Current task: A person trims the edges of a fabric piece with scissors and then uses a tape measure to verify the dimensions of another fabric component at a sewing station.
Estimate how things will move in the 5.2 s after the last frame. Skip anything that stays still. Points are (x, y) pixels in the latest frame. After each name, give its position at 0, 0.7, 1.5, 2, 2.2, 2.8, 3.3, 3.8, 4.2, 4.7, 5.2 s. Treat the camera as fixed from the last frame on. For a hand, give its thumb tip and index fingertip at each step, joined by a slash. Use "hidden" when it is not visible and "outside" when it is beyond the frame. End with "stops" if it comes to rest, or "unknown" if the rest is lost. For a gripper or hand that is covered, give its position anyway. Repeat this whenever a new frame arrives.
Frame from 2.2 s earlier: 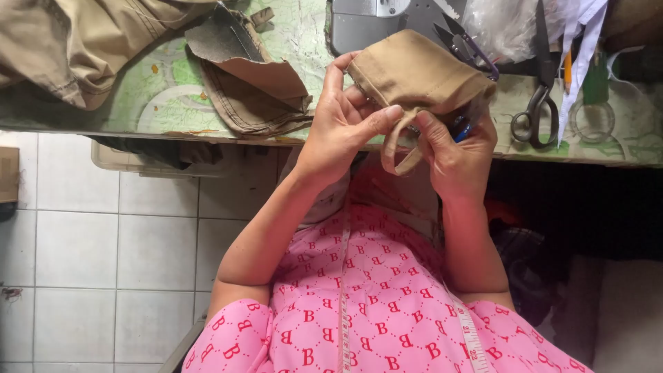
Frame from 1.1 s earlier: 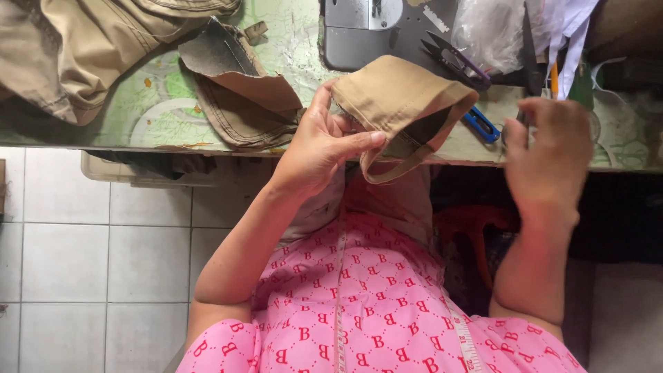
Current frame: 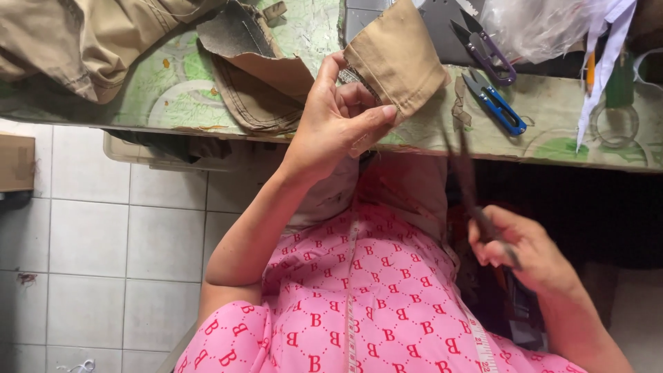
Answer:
tan hemmed fabric piece: (399, 62) (403, 73) (402, 77) (395, 76) (397, 77) (396, 76) (398, 76) (407, 76) (412, 74) (409, 73) (406, 74)
large black scissors: (471, 202) (422, 168) (413, 166) (410, 168) (403, 160) (400, 149) (396, 139) (401, 127) (408, 123) (400, 124) (394, 125)
left hand: (395, 108)/(365, 70) (397, 123)/(366, 79) (394, 125)/(366, 85) (381, 102)/(386, 82) (384, 113)/(375, 102) (366, 101)/(362, 104) (372, 105)/(364, 113) (375, 101)/(380, 116) (377, 97)/(380, 111) (368, 94)/(375, 101) (366, 92)/(373, 101)
right hand: (480, 250)/(474, 240) (439, 218)/(443, 215) (428, 217)/(443, 223) (432, 218)/(442, 222) (430, 212)/(441, 214) (431, 206)/(441, 208) (427, 196)/(438, 198) (424, 184)/(443, 186) (423, 177)/(440, 184) (419, 178)/(426, 185) (417, 174)/(425, 182)

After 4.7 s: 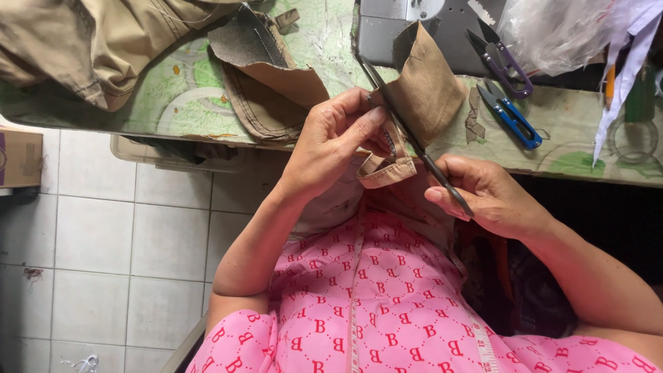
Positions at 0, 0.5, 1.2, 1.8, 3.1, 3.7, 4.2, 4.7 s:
tan hemmed fabric piece: (426, 91) (423, 91) (452, 84) hidden (587, 262) (460, 163) (415, 165) (428, 165)
large black scissors: (420, 151) (416, 149) (490, 161) outside outside (602, 114) (482, 240) (434, 272)
left hand: (383, 111)/(390, 117) (380, 109)/(387, 117) (447, 123)/(451, 126) unknown
right hand: (431, 194)/(438, 202) (429, 190)/(437, 198) (491, 218)/(477, 198) (608, 204)/(611, 214) (655, 207)/(647, 241) (540, 123)/(578, 120) (489, 268)/(486, 255) (464, 308)/(459, 304)

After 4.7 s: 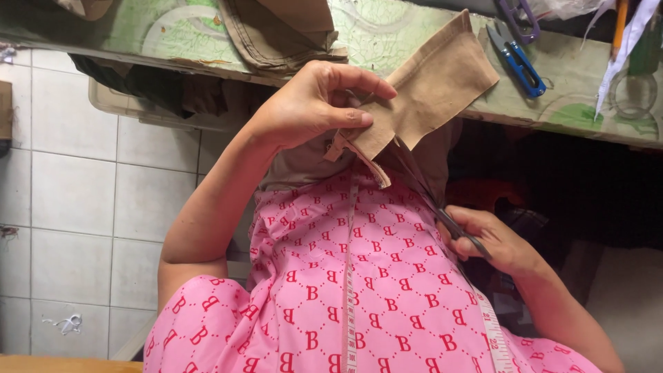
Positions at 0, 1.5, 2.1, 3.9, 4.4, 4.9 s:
tan hemmed fabric piece: (435, 88) (422, 90) (438, 88) (450, 74) (397, 106) (347, 137)
large black scissors: (433, 202) (400, 149) (399, 146) (555, 54) stops
left hand: (374, 122)/(393, 99) (377, 124)/(399, 97) (380, 130)/(412, 96) (418, 67)/(421, 42) (419, 145)/(422, 106) (328, 127)/(333, 84)
right hand: (458, 244)/(451, 245) (429, 198)/(439, 204) (420, 196)/(438, 200) unknown

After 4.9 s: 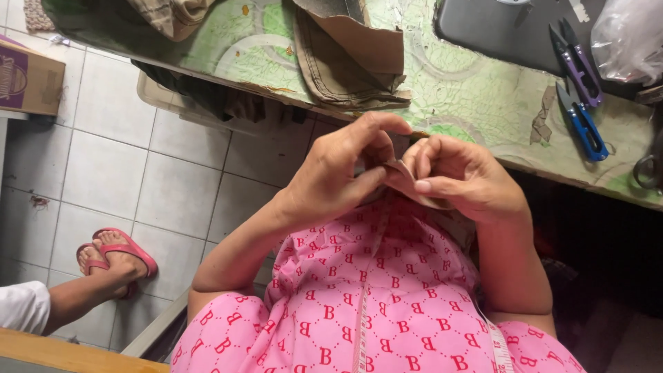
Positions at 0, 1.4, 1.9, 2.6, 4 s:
tan hemmed fabric piece: (406, 182) (433, 155) (466, 131) (489, 118) (468, 63)
khaki pocket piece with dark lining: (350, 54) (350, 54) (350, 54) (350, 54) (347, 97)
left hand: (388, 169)/(405, 133) (394, 148)/(389, 144) (422, 130)/(414, 128) (425, 129)/(426, 118) (381, 80)/(372, 52)
right hand: (416, 186)/(425, 180) (451, 147)/(467, 126) (485, 116)/(511, 84) (488, 83)/(510, 60) (440, 16)/outside

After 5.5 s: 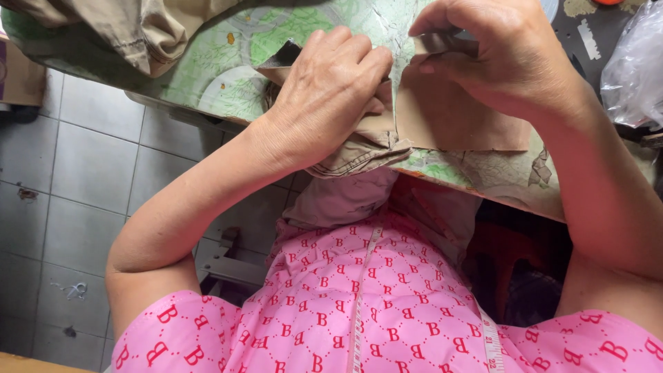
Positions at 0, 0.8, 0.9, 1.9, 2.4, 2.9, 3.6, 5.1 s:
tan hemmed fabric piece: (456, 114) (475, 84) (475, 84) (475, 84) (475, 84) (475, 84) (475, 84) (504, 79)
khaki pocket piece with dark lining: (350, 140) (299, 71) (297, 67) (281, 77) (279, 79) (268, 78) (267, 95) (303, 81)
left hand: (376, 95)/(366, 82) (403, 97)/(394, 112) (403, 96)/(400, 113) (409, 111)/(401, 108) (391, 116)/(392, 112) (385, 115)/(382, 101) (385, 94)/(375, 92) (406, 142)/(398, 97)
right hand: (414, 67)/(421, 36) (432, 136)/(432, 116) (426, 139)/(433, 115) (417, 133)/(411, 127) (416, 132)/(414, 126) (408, 131)/(413, 117) (396, 121)/(402, 107) (445, 158)/(462, 107)

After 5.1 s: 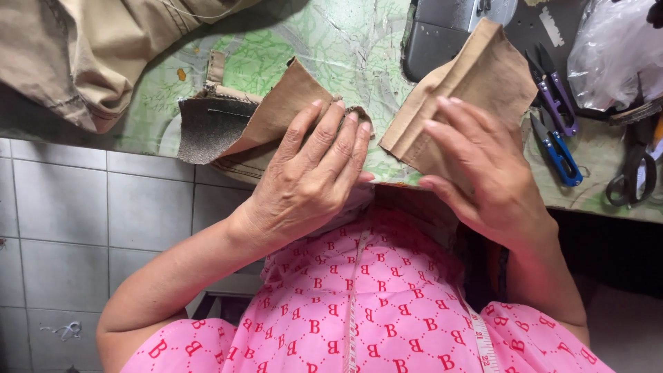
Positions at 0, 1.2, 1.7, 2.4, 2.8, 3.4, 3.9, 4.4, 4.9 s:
tan hemmed fabric piece: (471, 91) (458, 111) stops
khaki pocket piece with dark lining: (264, 119) (266, 135) stops
tape measure: (482, 340) (482, 340) (482, 340) (482, 340) (482, 340) (487, 325) (474, 267) outside (381, 160)
left hand: (381, 174)/(366, 126) (382, 200)/(366, 136) (381, 216)/(362, 145) (430, 194)/(422, 113) (426, 206)/(436, 123) (394, 270)/(408, 247) (362, 274)/(355, 265) (392, 267)/(377, 263) (323, 140)/(317, 154)
right hand: (422, 178)/(433, 127) (455, 254)/(454, 248) (450, 248)/(453, 238) (460, 176)/(459, 160) (497, 215)/(498, 214) (452, 263)/(446, 253) (502, 257)/(493, 253) (398, 272)/(392, 232) (406, 168)/(400, 164)

